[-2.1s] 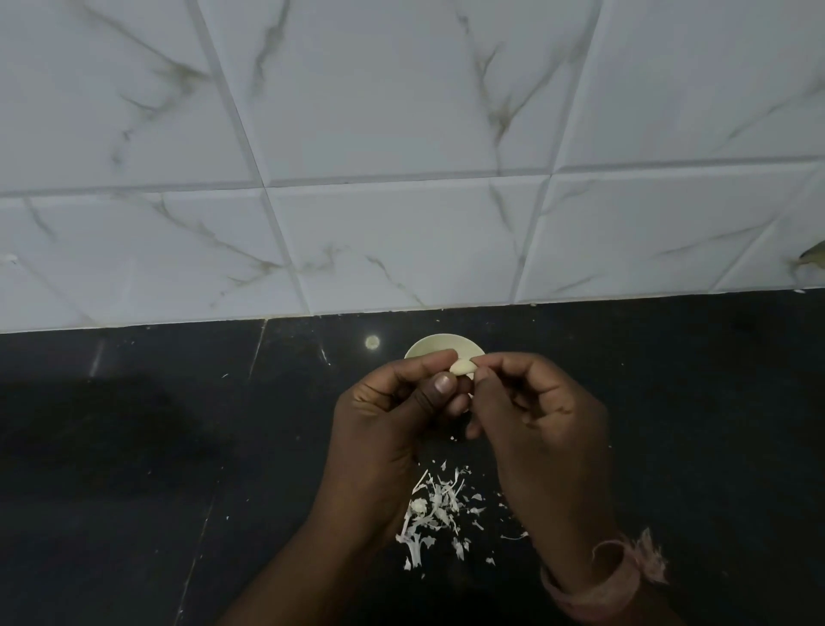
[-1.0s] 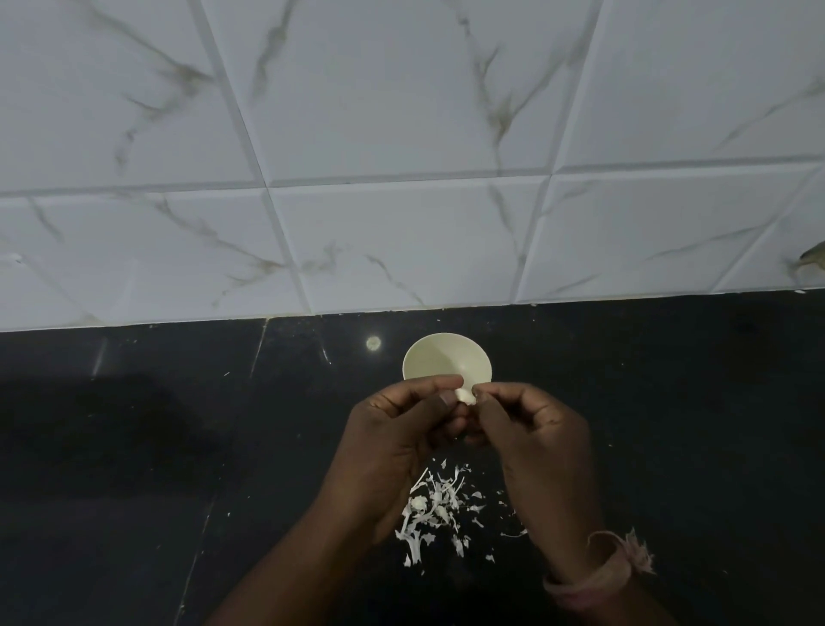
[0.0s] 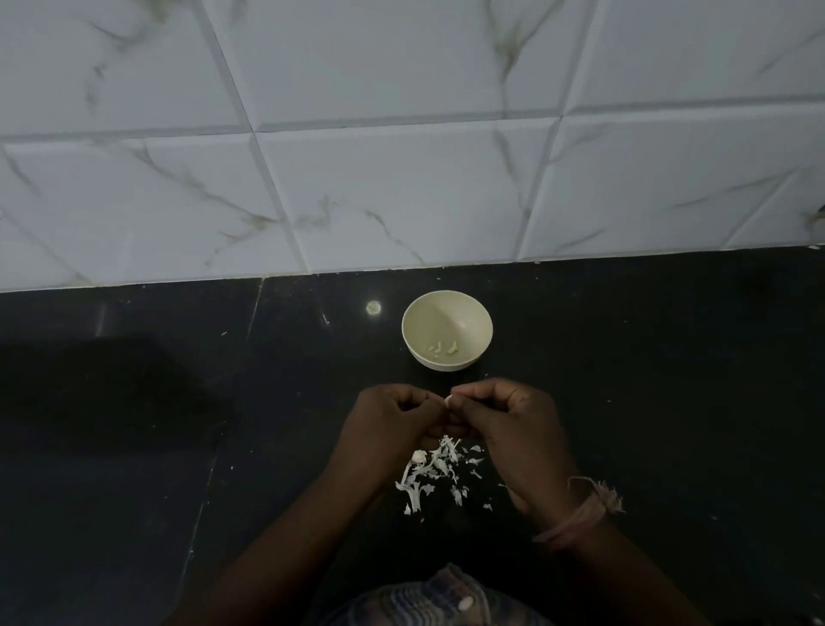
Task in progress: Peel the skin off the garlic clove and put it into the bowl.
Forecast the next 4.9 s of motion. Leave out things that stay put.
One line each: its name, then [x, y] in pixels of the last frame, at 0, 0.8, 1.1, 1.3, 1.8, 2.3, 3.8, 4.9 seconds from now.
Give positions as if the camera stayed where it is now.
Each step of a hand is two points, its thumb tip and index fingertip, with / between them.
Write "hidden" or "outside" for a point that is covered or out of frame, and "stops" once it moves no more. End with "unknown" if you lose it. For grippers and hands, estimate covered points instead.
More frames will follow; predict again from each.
garlic clove: [447, 401] [445, 418] [448, 406] [447, 405] [451, 407] [457, 408] hidden [460, 404]
left hand: [443, 402]/[450, 411] [437, 421]/[440, 435] [439, 408]/[446, 423] [438, 404]/[443, 420] [433, 414]/[447, 420] [433, 428]/[441, 421] [446, 416]/[449, 422] [433, 436]/[429, 434]
right hand: [453, 402]/[451, 396] [448, 425]/[444, 419] [451, 412]/[443, 406] [448, 409]/[436, 403] [459, 406]/[442, 407] [463, 411]/[454, 405] [462, 421]/[446, 408] [463, 408]/[453, 398]

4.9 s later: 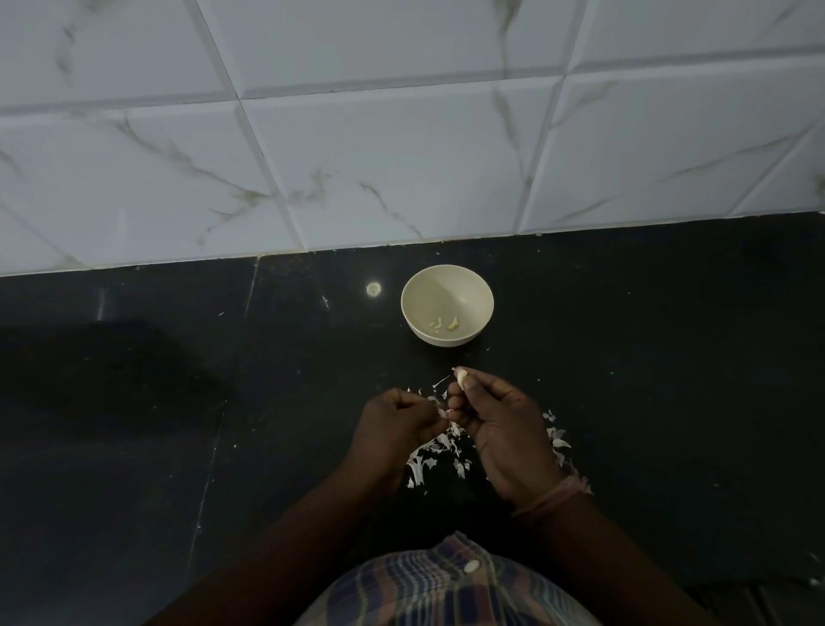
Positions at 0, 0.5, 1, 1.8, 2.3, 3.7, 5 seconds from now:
left hand: [434, 411]/[431, 408] [418, 404]/[438, 404] [439, 389]/[450, 385] [445, 383]/[452, 377] [446, 386]/[455, 373] [441, 379]/[453, 377] [437, 380]/[448, 376]

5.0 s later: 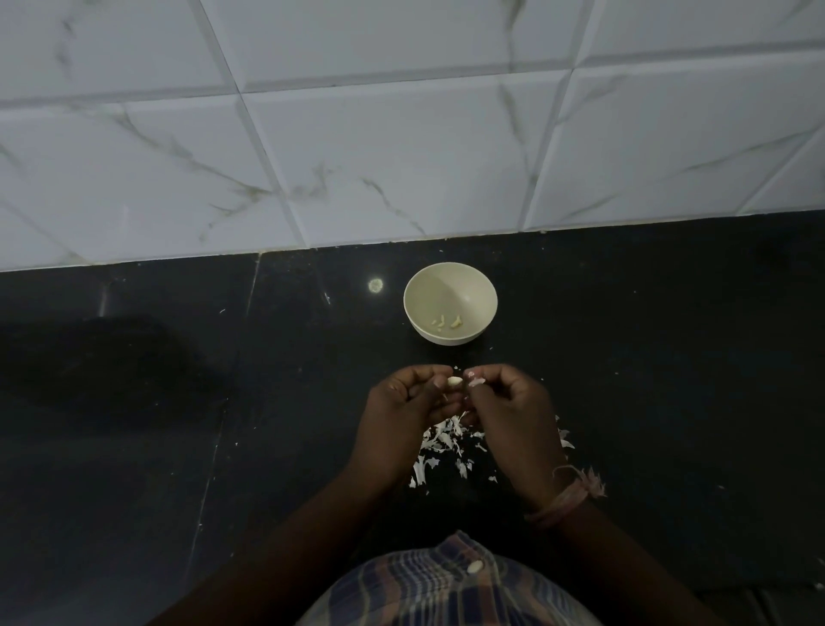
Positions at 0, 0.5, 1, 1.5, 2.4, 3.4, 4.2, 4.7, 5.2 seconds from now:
garlic clove: [455, 381] [447, 384] [448, 386] [450, 388] [449, 385] [437, 385] [435, 381] [436, 384] [430, 380]
left hand: [439, 380]/[451, 376] [441, 394]/[448, 383] [446, 395]/[451, 383] [442, 392]/[454, 385] [447, 395]/[451, 377] [436, 391]/[441, 369] [434, 391]/[437, 376] [435, 390]/[444, 375] [428, 390]/[435, 366]
right hand: [474, 384]/[464, 378] [461, 387]/[457, 381] [455, 389]/[457, 388] [453, 394]/[456, 397] [456, 381]/[460, 388] [470, 396]/[456, 390] [443, 385]/[441, 382] [464, 374]/[450, 382] [458, 381]/[451, 375]

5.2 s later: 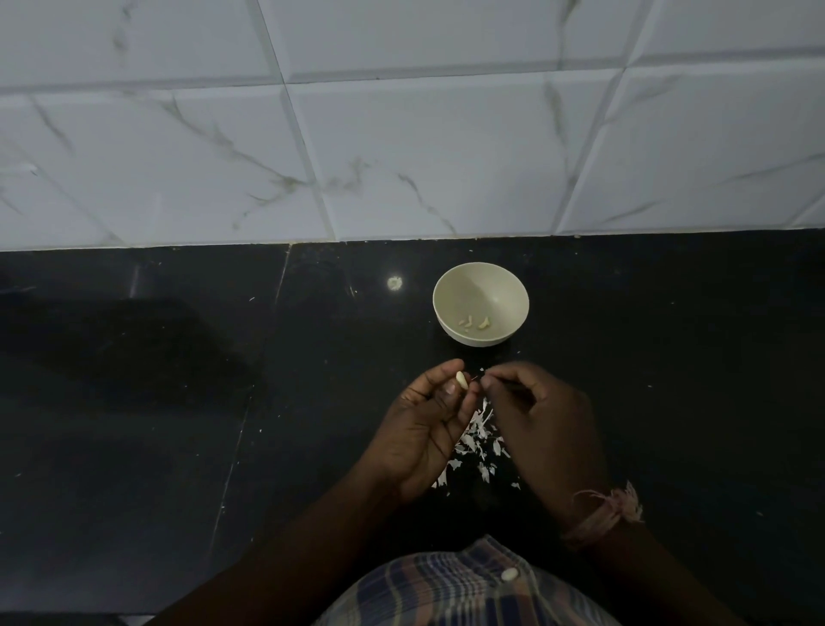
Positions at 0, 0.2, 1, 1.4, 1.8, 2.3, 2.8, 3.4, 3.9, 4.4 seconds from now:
left hand: [460, 390]/[468, 367] [461, 391]/[464, 370] [474, 393]/[478, 374] [468, 383]/[476, 368] [466, 384]/[477, 365] [464, 378]/[469, 373] [465, 386]/[469, 376] [460, 381]/[471, 380] [467, 378]/[475, 384] [491, 349]/[500, 348]
right hand: [490, 383]/[484, 376] [480, 382]/[474, 377] [472, 386]/[477, 393] [481, 377]/[481, 385] [523, 373]/[516, 401] [486, 377]/[479, 371] [521, 390]/[507, 406] [476, 390]/[470, 378] [479, 389]/[473, 369] [503, 340]/[497, 352]

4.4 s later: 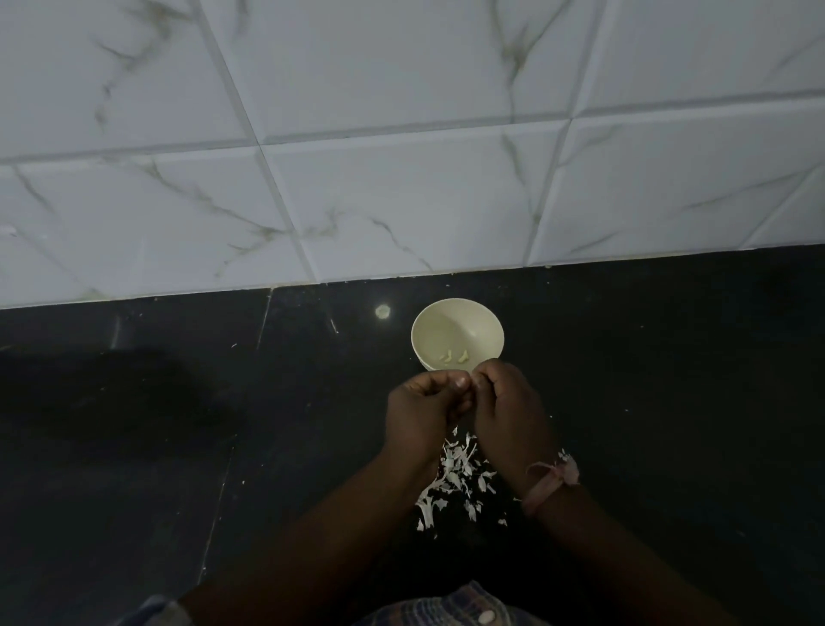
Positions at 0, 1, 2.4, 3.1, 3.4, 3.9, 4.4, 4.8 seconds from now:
garlic clove: hidden hidden hidden [485, 442] [472, 439] [464, 420] [462, 420] [465, 408]
left hand: [466, 386]/[474, 385] [427, 358]/[431, 345] [464, 451]/[473, 442] [483, 444]/[488, 436] [467, 445]/[472, 440] [457, 425]/[462, 422] [458, 423]/[471, 431] [457, 410]/[461, 402]
right hand: [477, 377]/[473, 389] [474, 351]/[457, 347] [530, 435]/[520, 433] [492, 442]/[486, 436] [479, 440]/[473, 431] [469, 425]/[466, 425] [460, 424]/[462, 436] [465, 407]/[465, 413]

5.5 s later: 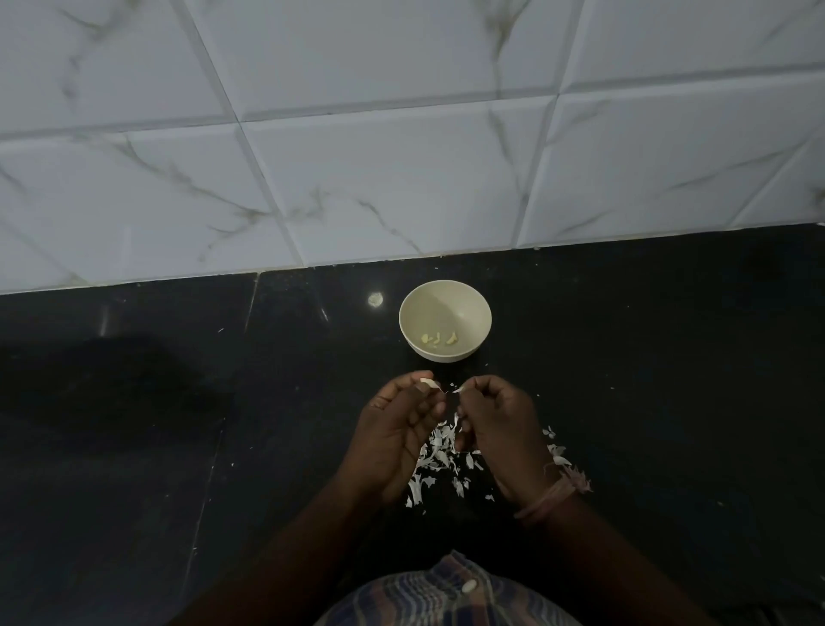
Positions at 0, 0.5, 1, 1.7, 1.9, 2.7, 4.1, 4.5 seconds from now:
garlic clove: [431, 383] [436, 393] [443, 400] [445, 409] [450, 399] [445, 403] [449, 432] [449, 445]
left hand: [424, 388]/[432, 377] [433, 398]/[442, 387] [436, 407]/[444, 399] [436, 405]/[442, 403] [444, 402]/[449, 396] [441, 407]/[449, 417] [442, 438]/[452, 427] [438, 446]/[450, 440]
right hand: [464, 391]/[457, 399] [452, 407]/[460, 412] [446, 401]/[445, 404] [447, 409]/[448, 413] [450, 403]/[454, 404] [441, 405]/[445, 415] [445, 436]/[445, 442] [459, 454]/[451, 467]

